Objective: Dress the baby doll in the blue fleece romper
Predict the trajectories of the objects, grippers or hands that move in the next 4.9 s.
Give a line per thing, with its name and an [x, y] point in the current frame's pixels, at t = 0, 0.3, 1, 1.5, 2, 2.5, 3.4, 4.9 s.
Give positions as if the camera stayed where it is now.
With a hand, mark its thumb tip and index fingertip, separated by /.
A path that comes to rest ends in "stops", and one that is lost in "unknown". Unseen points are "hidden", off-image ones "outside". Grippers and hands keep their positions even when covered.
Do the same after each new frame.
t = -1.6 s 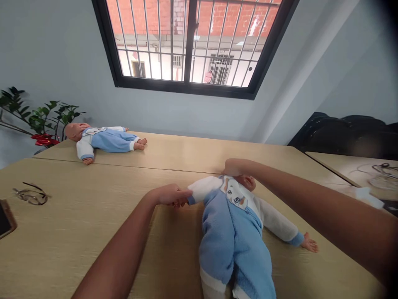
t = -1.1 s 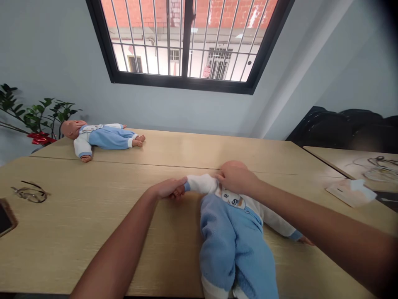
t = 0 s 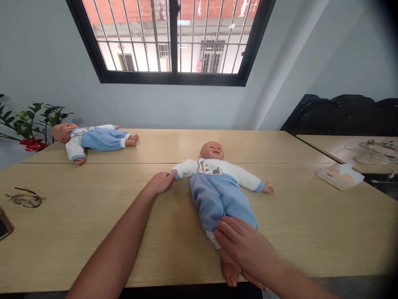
baby doll in blue fleece romper: [215, 186] [216, 188] [216, 190] [219, 190] [222, 191] [221, 190] [221, 190] [225, 202]
left hand: [178, 169]/[172, 184] [179, 171]/[172, 187] [185, 169]/[181, 168] [226, 179]/[227, 179] [223, 170]/[227, 168] [223, 167]/[220, 173] [223, 164]/[227, 166] [243, 200]/[249, 199]
right hand: [219, 241]/[219, 241] [217, 252]/[218, 251] [239, 184]/[238, 185] [246, 183]/[242, 186] [242, 187]/[244, 189] [251, 182]/[249, 182] [236, 180]/[228, 171] [248, 169]/[242, 172]

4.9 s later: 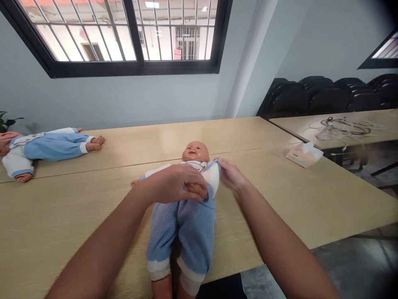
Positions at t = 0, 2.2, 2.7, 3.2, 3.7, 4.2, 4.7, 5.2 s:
baby doll in blue fleece romper: [190, 199] [180, 182] [184, 183] [183, 187] [183, 190] [182, 192] [182, 188] [181, 191]
left hand: [202, 197]/[209, 194] [207, 290]/[208, 250] [193, 287]/[196, 263] [195, 286]/[197, 273] outside/[188, 267] outside/[193, 277] [167, 286]/[158, 270] [159, 279]/[166, 269]
right hand: [216, 159]/[211, 164] [199, 166]/[197, 159] [206, 174]/[212, 173] [207, 242]/[203, 238] [205, 255]/[205, 255] [213, 260]/[209, 261] [164, 245]/[163, 246] [164, 252]/[167, 260]

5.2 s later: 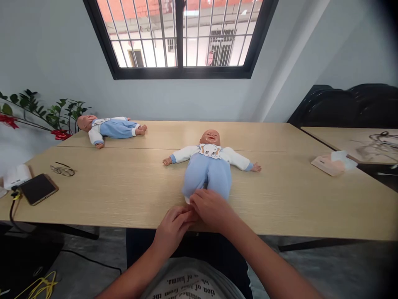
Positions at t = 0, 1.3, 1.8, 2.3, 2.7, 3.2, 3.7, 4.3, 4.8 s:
left hand: [188, 220]/[193, 214] [182, 210]/[183, 202] [182, 218]/[187, 210] [185, 221]/[190, 215] [193, 191]/[195, 189] [184, 161]/[186, 153] [198, 153]/[197, 147] stops
right hand: [194, 203]/[195, 209] [199, 194]/[198, 199] [193, 199]/[196, 201] [226, 179]/[223, 175] [230, 163]/[232, 150] [235, 160]/[234, 153] [224, 156]/[222, 151] [221, 152]/[224, 155] [223, 153]/[224, 155]

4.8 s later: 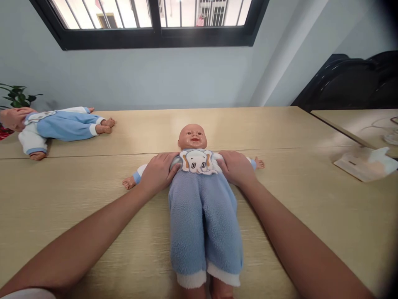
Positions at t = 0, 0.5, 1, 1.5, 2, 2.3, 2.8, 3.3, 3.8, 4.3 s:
left hand: [180, 163]/[180, 154] [181, 202]/[192, 192] [179, 185]/[184, 185] [174, 169]/[176, 171] [146, 174]/[151, 170] [150, 176]/[151, 174] [143, 178]/[152, 173] [149, 174]/[152, 173] [149, 173]/[153, 173] [168, 171]/[162, 161]
right hand: [220, 158]/[221, 158] [239, 163]/[240, 155] [242, 172]/[242, 162] [242, 173]/[245, 162] [247, 173]/[246, 164] [245, 175]/[246, 168] [248, 174]/[245, 164] [246, 173]/[244, 166] [245, 167]/[244, 166] [238, 170]/[236, 158]

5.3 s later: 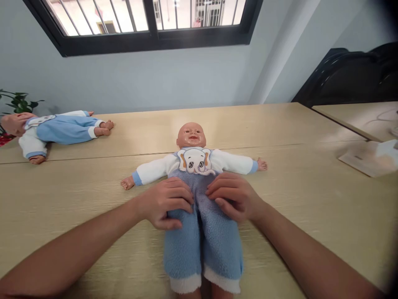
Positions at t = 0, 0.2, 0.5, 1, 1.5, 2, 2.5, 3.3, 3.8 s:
baby doll in blue fleece romper: [198, 185] [198, 183] [198, 183] [200, 182] [203, 180] [212, 183] [227, 175] [266, 129] [279, 117]
left hand: [185, 231]/[194, 213] [182, 219]/[198, 190] [182, 191]/[193, 165] [176, 169]/[178, 152] [180, 163]/[182, 153] [177, 215]/[196, 179] [187, 183]/[196, 166] [191, 136]/[191, 132] [195, 143]/[195, 139]
right hand: [215, 202]/[209, 203] [214, 193]/[203, 178] [213, 181]/[203, 161] [215, 169]/[210, 152] [213, 165]/[210, 149] [217, 175]/[212, 163] [194, 211]/[188, 190] [214, 155]/[214, 144] [246, 124]/[247, 120]

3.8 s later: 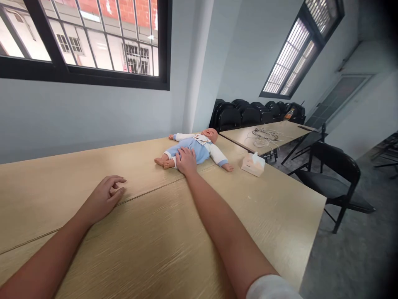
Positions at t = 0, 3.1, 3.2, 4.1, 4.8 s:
baby doll in blue fleece romper: [195, 148] [216, 138] stops
baby doll in blue fleece romper: hidden hidden hidden outside [61, 279]
left hand: [125, 187]/[126, 181] outside outside outside/[68, 277] [98, 212]/[119, 195]
right hand: [177, 153]/[178, 149] [176, 169]/[175, 173] [176, 171]/[174, 175] [87, 212]/[85, 211] [117, 201]/[119, 208]

